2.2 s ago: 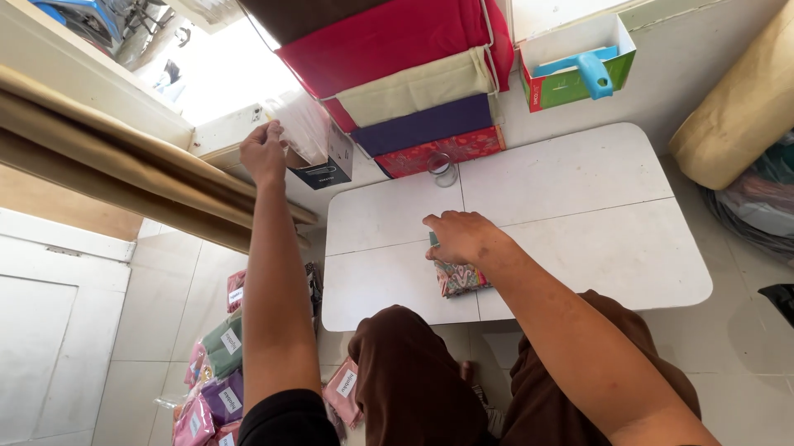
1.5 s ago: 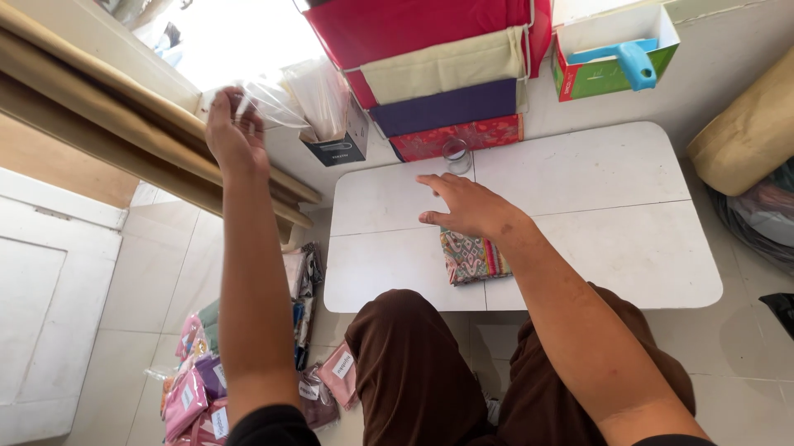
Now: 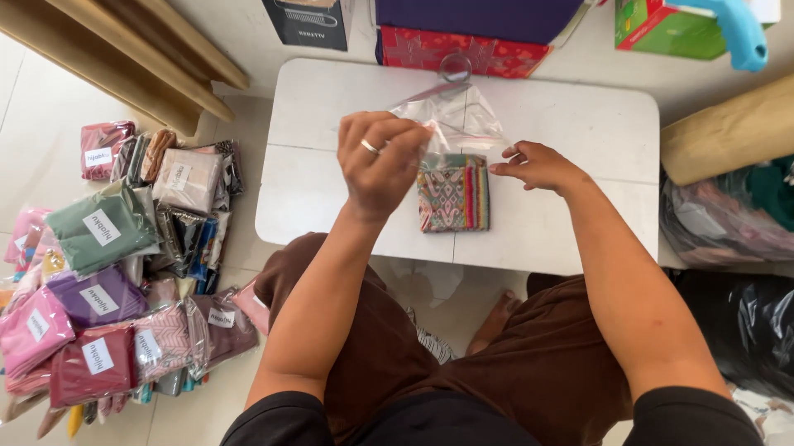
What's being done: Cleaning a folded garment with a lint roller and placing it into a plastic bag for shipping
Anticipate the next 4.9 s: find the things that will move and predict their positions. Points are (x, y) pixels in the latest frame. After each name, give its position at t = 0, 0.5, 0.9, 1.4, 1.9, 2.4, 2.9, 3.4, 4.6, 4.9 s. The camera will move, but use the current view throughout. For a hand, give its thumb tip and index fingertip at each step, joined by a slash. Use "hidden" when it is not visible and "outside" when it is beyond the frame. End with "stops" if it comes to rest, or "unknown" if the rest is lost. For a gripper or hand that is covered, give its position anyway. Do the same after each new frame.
folded patterned garment: (453, 193) (453, 193) (453, 193) (453, 193) (460, 190) (504, 181) stops
clear plastic bag: (449, 121) (454, 127) (446, 176) (387, 84) (368, 133) (382, 176) (390, 170) (463, 117) (435, 166) (434, 190)
left hand: (425, 123)/(428, 137) (433, 145)/(435, 148) (452, 153)/(443, 153) (383, 112)/(384, 120) (405, 173)/(408, 149) (443, 210)/(433, 186) (440, 171)/(434, 168) (466, 143)/(448, 147) (414, 195)/(412, 156) (443, 194)/(447, 166)
right hand: (493, 170)/(507, 159) (486, 165)/(511, 80) (492, 153)/(491, 112) (454, 205)/(489, 169) (465, 200)/(479, 182) (512, 191)/(532, 168) (481, 151)/(502, 143) (484, 134)/(478, 124) (522, 181)/(547, 157) (520, 182)/(544, 159)

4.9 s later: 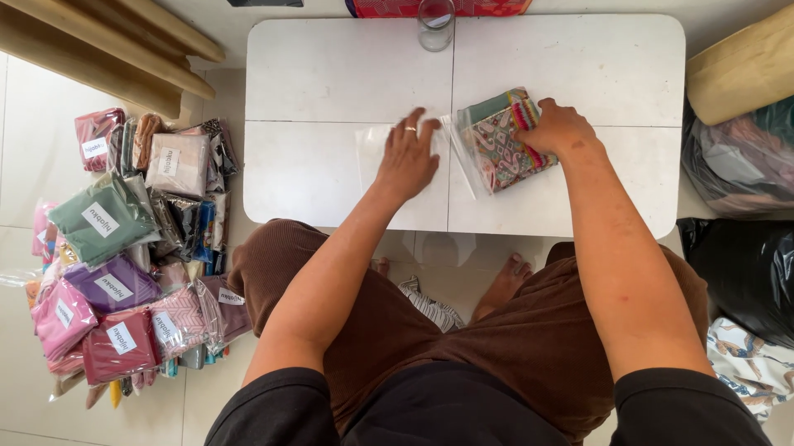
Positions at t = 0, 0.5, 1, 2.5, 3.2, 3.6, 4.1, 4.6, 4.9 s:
folded patterned garment: (506, 141) (505, 141) (483, 136) (461, 166) (477, 152) (467, 179) (461, 182) (480, 151) (488, 136)
clear plastic bag: (422, 155) (379, 143) (360, 146) (360, 146) (369, 142) (375, 144) (378, 141) (381, 134) (392, 128)
left hand: (435, 158)/(436, 127) (365, 150)/(385, 115) (481, 167)/(490, 98) (428, 151)/(460, 141) (419, 140)/(419, 127) (422, 150)/(423, 145) (424, 151)/(425, 148) (420, 127)/(425, 125) (428, 120)/(432, 117)
right hand: (517, 138)/(545, 109) (515, 152)/(537, 137) (500, 154)/(498, 102) (486, 188)/(480, 91) (484, 166)/(465, 136) (470, 194)/(457, 170) (460, 197)/(445, 165) (477, 167)/(474, 140) (498, 149)/(485, 111)

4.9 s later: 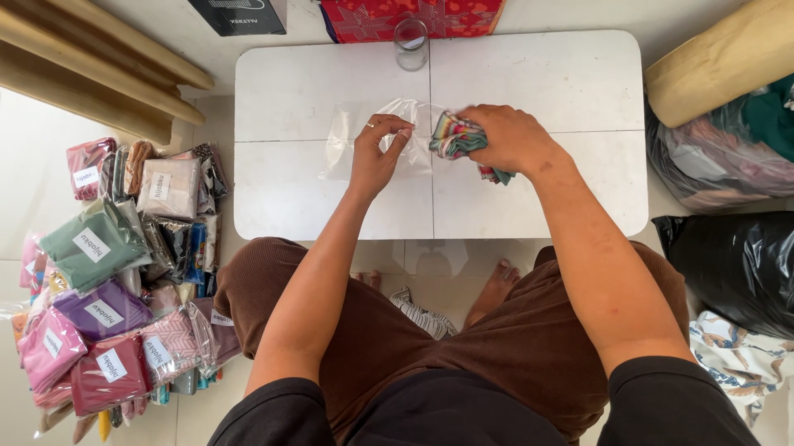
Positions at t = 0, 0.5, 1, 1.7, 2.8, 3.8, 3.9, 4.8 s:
folded patterned garment: (465, 144) (457, 134) (450, 118) (434, 130) (417, 133) (412, 140) (413, 143) (416, 129)
clear plastic bag: (375, 140) (380, 113) (375, 79) (359, 95) (378, 88) (380, 108) (381, 108) (390, 92)
left hand: (408, 132)/(412, 128) (433, 132)/(438, 127) (409, 137)/(352, 116) (399, 116)/(399, 102) (364, 97)/(412, 104) (379, 86)/(399, 93) (376, 95)/(402, 98) (415, 101)/(418, 96)
right hand: (475, 155)/(461, 121) (457, 146)/(447, 112) (447, 134)/(452, 98) (426, 147)/(469, 102) (425, 129)/(437, 120) (409, 182)/(407, 140) (418, 183)/(395, 135) (417, 179)/(403, 138)

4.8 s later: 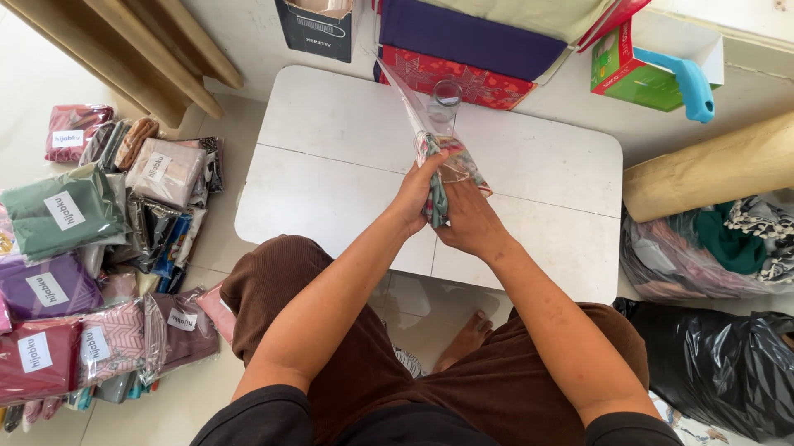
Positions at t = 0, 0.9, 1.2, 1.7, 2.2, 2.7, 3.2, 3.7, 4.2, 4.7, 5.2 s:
folded patterned garment: (444, 173) (452, 167) (438, 164) (476, 188) (499, 200) (485, 196) (486, 201) (477, 183) (467, 186) (446, 168) (472, 162)
clear plastic bag: (431, 136) (435, 135) (422, 147) (468, 191) (494, 213) (482, 204) (483, 204) (474, 187) (467, 183) (465, 160) (479, 129)
left hand: (456, 149)/(450, 146) (413, 130)/(445, 146) (399, 131)/(447, 144) (450, 188)/(481, 143) (465, 189)/(470, 163) (456, 164)/(458, 167) (460, 182)/(461, 181) (452, 163)/(453, 164) (445, 140)/(445, 144) (462, 149)/(463, 151) (453, 190)/(459, 146)
right hand: (432, 218)/(429, 178) (438, 206)/(446, 184) (434, 200)/(451, 157) (488, 207)/(491, 193) (507, 193)/(525, 186) (511, 197)/(520, 190) (514, 197)/(523, 186) (506, 184)/(518, 178) (498, 181)/(509, 178) (446, 229)/(483, 152) (473, 168)/(482, 139)

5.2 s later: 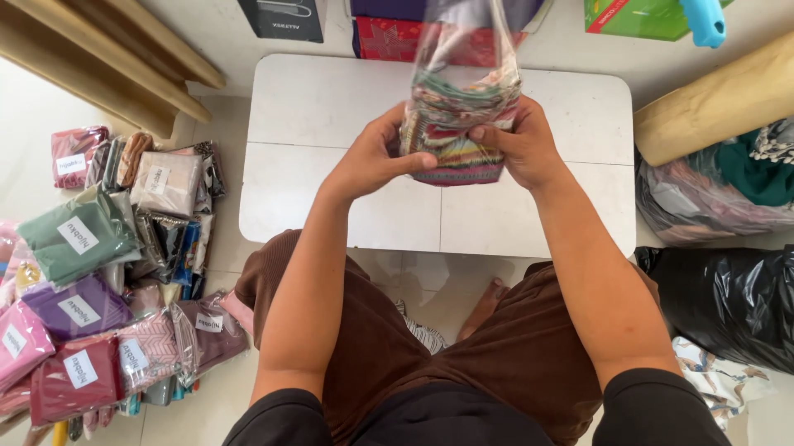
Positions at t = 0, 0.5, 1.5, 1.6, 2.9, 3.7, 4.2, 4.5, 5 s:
folded patterned garment: (459, 131) (471, 143) (482, 115) (489, 106) (418, 181) (415, 170) stops
clear plastic bag: (462, 94) (473, 103) (488, 88) (495, 82) (435, 168) stops
left hand: (442, 165)/(441, 117) (464, 156)/(445, 111) (452, 147)/(433, 106) (449, 151)/(438, 116) (429, 170)/(407, 109) (447, 196)/(431, 145) (443, 194)/(427, 147) (442, 193)/(428, 146) (456, 149)/(442, 128)
right hand: (463, 137)/(468, 104) (465, 153)/(478, 124) (493, 154)/(500, 103) (496, 149)/(505, 98) (534, 170)/(540, 140) (438, 62)/(431, 60) (432, 73)/(430, 78) (428, 68)/(427, 62) (475, 78)/(478, 64)

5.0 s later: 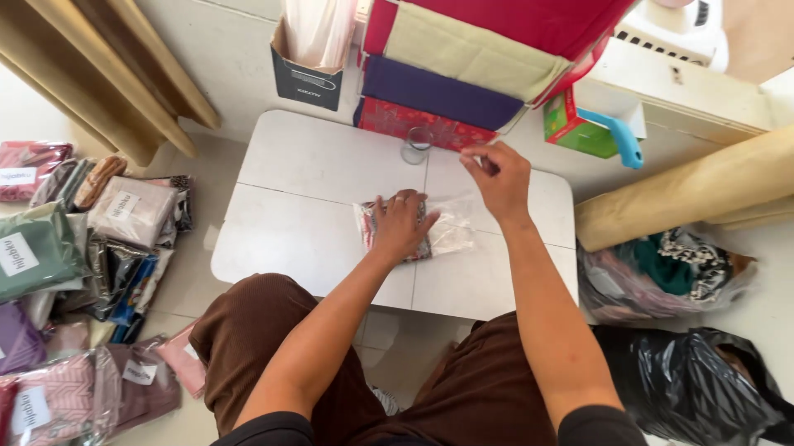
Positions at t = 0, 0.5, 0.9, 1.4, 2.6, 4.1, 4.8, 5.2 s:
folded patterned garment: (396, 230) (396, 230) (391, 227) (393, 236) (393, 237) (429, 219) (433, 209) (432, 203)
clear plastic bag: (419, 228) (419, 228) (420, 224) (420, 230) (408, 233) (439, 217) (441, 207) (442, 199)
white hijabku label: hidden (491, 209) (498, 223) (465, 210) (436, 222) (452, 220) (441, 213) (443, 212)
left hand: (435, 215)/(424, 196) (490, 215)/(488, 209) (452, 231)/(441, 194) (394, 232)/(387, 203) (393, 237)/(388, 211) (428, 200)/(420, 197) (439, 189)/(428, 184) (435, 185)/(426, 177)
right hand: (461, 160)/(465, 150) (499, 221)/(524, 178) (506, 223)/(507, 219) (471, 208)/(470, 207) (433, 229)/(435, 222) (446, 222)/(449, 210) (451, 208)/(449, 201) (446, 211)/(451, 200)

